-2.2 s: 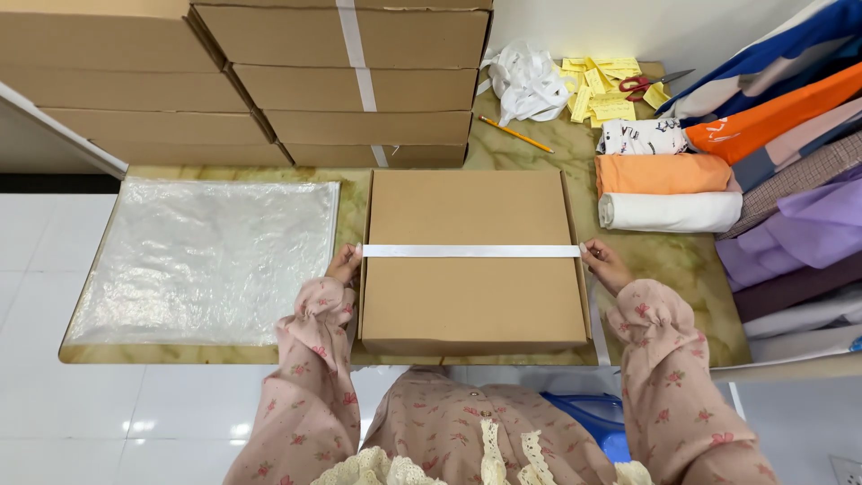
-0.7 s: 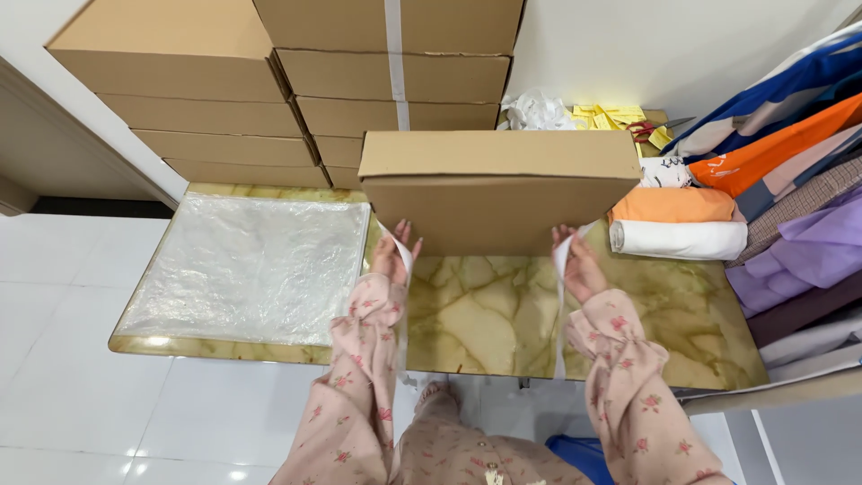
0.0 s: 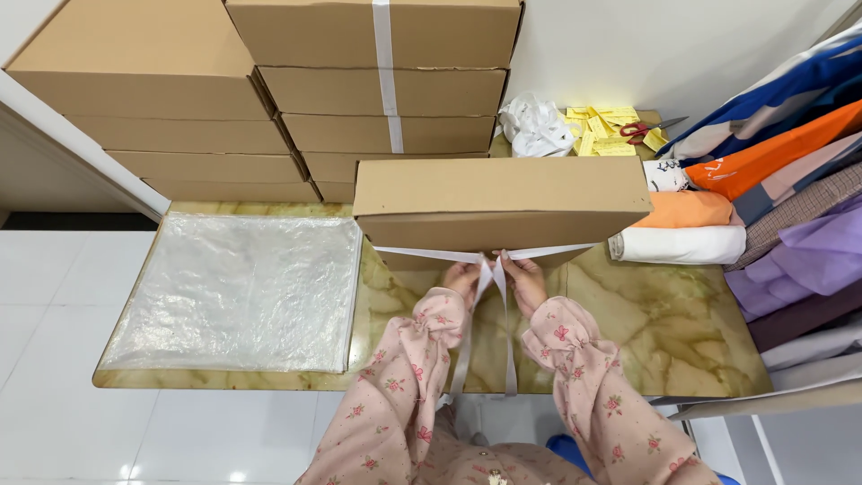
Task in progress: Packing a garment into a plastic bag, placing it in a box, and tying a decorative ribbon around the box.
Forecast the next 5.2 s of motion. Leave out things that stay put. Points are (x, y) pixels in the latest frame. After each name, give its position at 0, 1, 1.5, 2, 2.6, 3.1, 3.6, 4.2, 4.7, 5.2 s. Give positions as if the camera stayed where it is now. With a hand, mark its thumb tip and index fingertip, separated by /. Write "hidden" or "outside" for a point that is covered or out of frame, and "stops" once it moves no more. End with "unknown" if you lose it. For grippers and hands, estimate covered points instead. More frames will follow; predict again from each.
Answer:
brown cardboard box: (498, 209) (489, 213) (486, 214) (483, 214) (485, 215) (480, 200) (471, 200) (466, 195) (486, 196) (487, 192)
white satin ribbon: (490, 264) (487, 272) (488, 273) (487, 269) (486, 267) (482, 260) (479, 259) (479, 251) (483, 244) (490, 248)
left hand: (491, 262)/(485, 253) (493, 273)/(495, 278) (496, 278)/(495, 277) (492, 269)/(492, 267) (487, 268)/(486, 266) (490, 249)/(486, 257) (483, 250)/(475, 256) (482, 243)/(477, 245) (491, 243)/(486, 247) (492, 244)/(481, 255)
right hand: (499, 250)/(497, 248) (493, 257)/(490, 256) (495, 255)/(490, 254) (494, 259)/(489, 259) (494, 255)/(491, 253) (467, 275)/(469, 277) (541, 356)/(546, 349) (521, 316)/(523, 285) (486, 251)/(487, 256) (493, 253)/(495, 249)

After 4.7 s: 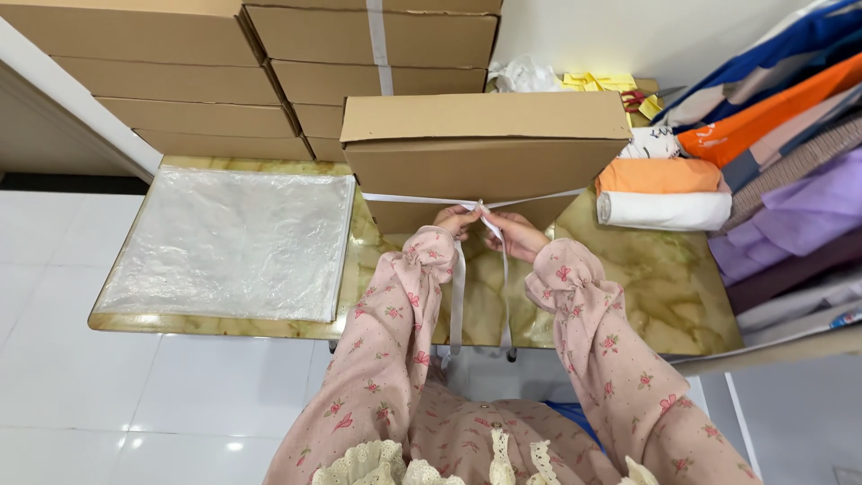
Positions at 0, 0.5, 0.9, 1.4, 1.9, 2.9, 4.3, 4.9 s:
brown cardboard box: (482, 159) (484, 155) (483, 155) (485, 152) (488, 153) (491, 154) (501, 149) (504, 151)
white satin ribbon: (478, 207) (485, 212) (486, 210) (485, 208) (493, 207) (487, 203) (490, 189) (492, 196)
left hand: (486, 207)/(481, 211) (487, 207)/(476, 218) (485, 205)/(475, 213) (478, 204)/(476, 214) (477, 247)/(481, 216) (473, 206)/(476, 200) (511, 74)/(519, 73) (499, 105)/(499, 97)
right hand: (480, 213)/(481, 219) (487, 217)/(490, 214) (494, 211)/(494, 212) (496, 204)/(495, 208) (498, 203)/(496, 206) (504, 202)/(501, 204) (482, 230)/(484, 223) (487, 235)/(486, 233)

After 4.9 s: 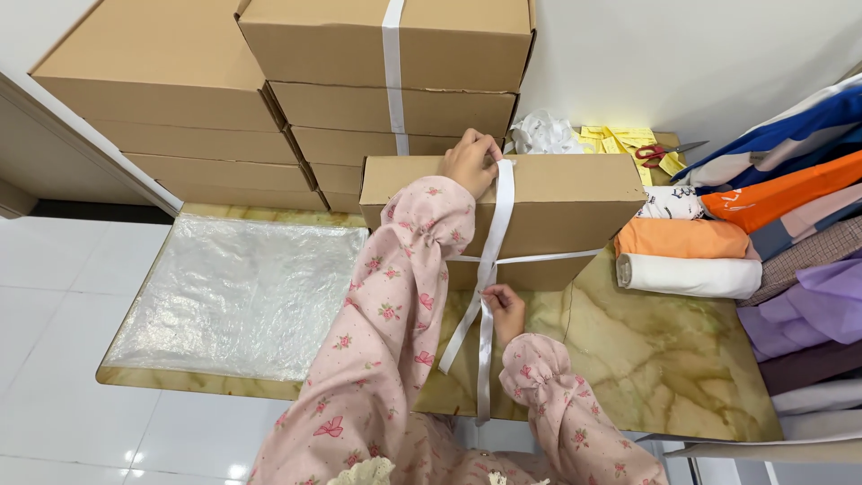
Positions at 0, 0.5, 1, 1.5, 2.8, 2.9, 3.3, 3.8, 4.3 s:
brown cardboard box: (501, 216) (503, 215) (502, 215) (497, 214) (439, 204) (432, 213) (424, 267) (411, 325) (413, 337)
white satin ribbon: (489, 257) (491, 260) (492, 259) (487, 257) (438, 260) (430, 271) (348, 283) (427, 297) (429, 312)
left hand: (496, 170)/(496, 163) (492, 171)/(483, 168) (497, 168)/(494, 167) (499, 164)/(502, 152) (418, 237)/(404, 161) (405, 257)/(396, 176) (361, 332)/(341, 239) (297, 378)/(292, 309) (318, 381)/(350, 350)
right hand: (486, 293)/(484, 291) (486, 292)/(486, 288) (488, 292)/(487, 283) (488, 290)/(489, 281) (494, 309)/(480, 297) (492, 311)/(474, 299) (508, 287)/(487, 287) (511, 242)/(477, 267) (497, 237)/(481, 251)

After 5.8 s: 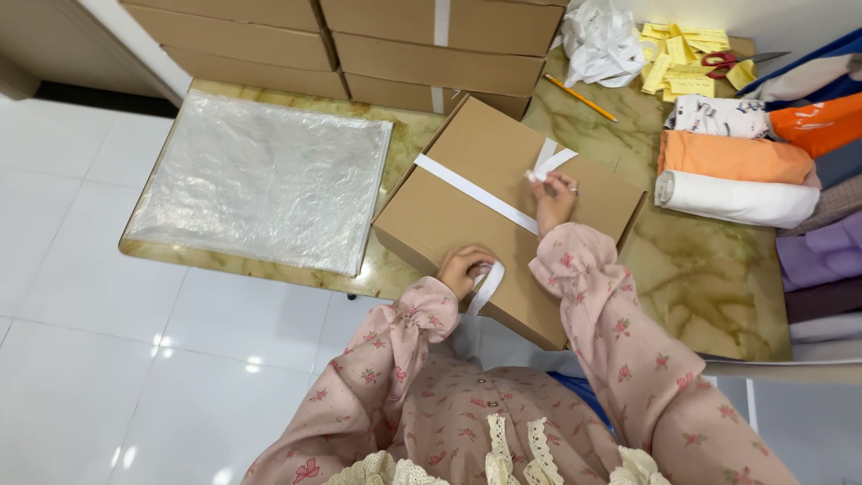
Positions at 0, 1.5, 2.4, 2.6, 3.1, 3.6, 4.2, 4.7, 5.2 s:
white satin ribbon: (519, 218) (519, 204) (504, 204) (503, 202) (499, 193) (500, 188) (492, 195) (495, 197) (499, 197)
left hand: (488, 266)/(500, 262) (520, 194)/(522, 192) (514, 185)/(516, 179) (510, 185)/(510, 180) (507, 181)/(506, 176) (500, 181)/(500, 175) (517, 175)/(514, 171) stops
right hand: (532, 176)/(539, 180) (510, 214)/(506, 214) (479, 212)/(514, 211) (497, 212)/(526, 203) (565, 175)/(565, 177) (505, 187)/(505, 178) (485, 207)/(482, 194) (486, 194)/(483, 182) (493, 201)/(497, 193)

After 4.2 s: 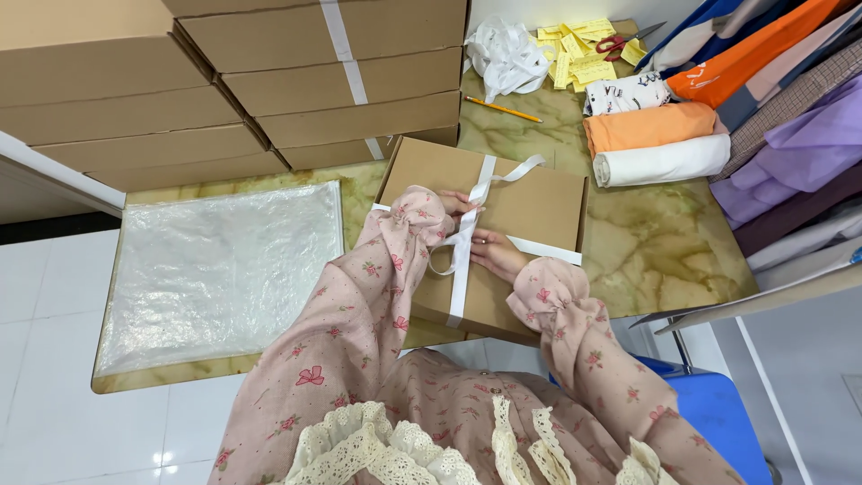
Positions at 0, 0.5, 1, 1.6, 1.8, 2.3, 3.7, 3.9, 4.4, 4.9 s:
white satin ribbon: (466, 229) (469, 230) (473, 228) (474, 223) (469, 228) (472, 226) (478, 223) (476, 226) (479, 233) (483, 236)
left hand: (483, 202)/(478, 199) (484, 202)/(479, 200) (486, 205)/(482, 201) (483, 202)/(480, 199) (477, 199)/(473, 196) (480, 196)/(476, 193) (463, 209)/(458, 205) (458, 211)/(450, 212) (460, 231)/(453, 229) (458, 233)/(451, 232)
right hand: (464, 245)/(457, 232) (460, 233)/(454, 222) (469, 236)/(469, 225) (480, 224)/(477, 229) (496, 226)/(499, 232) (501, 217)/(496, 206) (506, 221)/(515, 221) (509, 234)/(518, 235) (512, 241)/(519, 241) (507, 254)/(515, 254)

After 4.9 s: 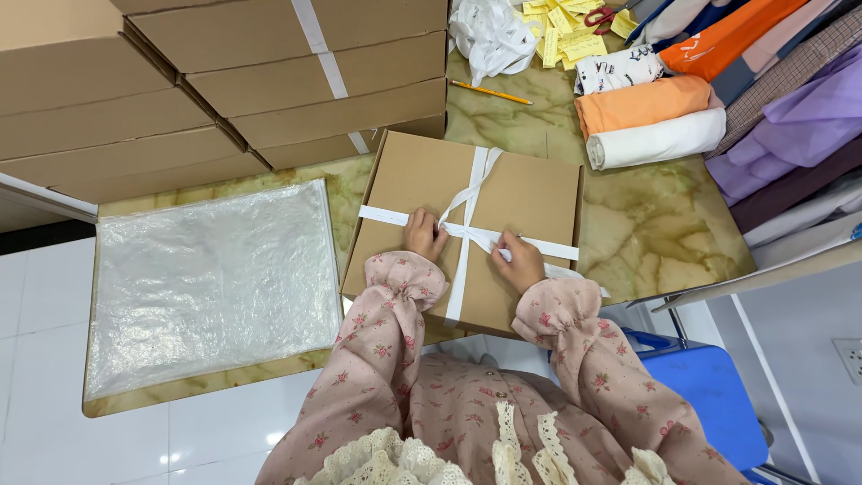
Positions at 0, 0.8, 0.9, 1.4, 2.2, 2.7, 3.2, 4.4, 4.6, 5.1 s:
brown cardboard box: (467, 232) (461, 236) (461, 237) (458, 239) (490, 234) stops
white satin ribbon: (467, 232) (459, 233) (459, 234) (456, 234) (487, 235) (490, 233) (489, 237) (487, 233) stops
left hand: (442, 229)/(435, 228) (435, 206)/(415, 205) (424, 201)/(405, 202) (339, 203)/(318, 208) (377, 253)/(363, 251) (480, 239)/(467, 241) (470, 249)/(468, 259) (483, 244)/(479, 246) (463, 226)/(460, 230) (460, 210)/(461, 210)
right hand: (492, 248)/(500, 249) (489, 254)/(464, 244) (487, 252)/(461, 241) (486, 252)/(457, 241) (513, 240)/(485, 239) stops

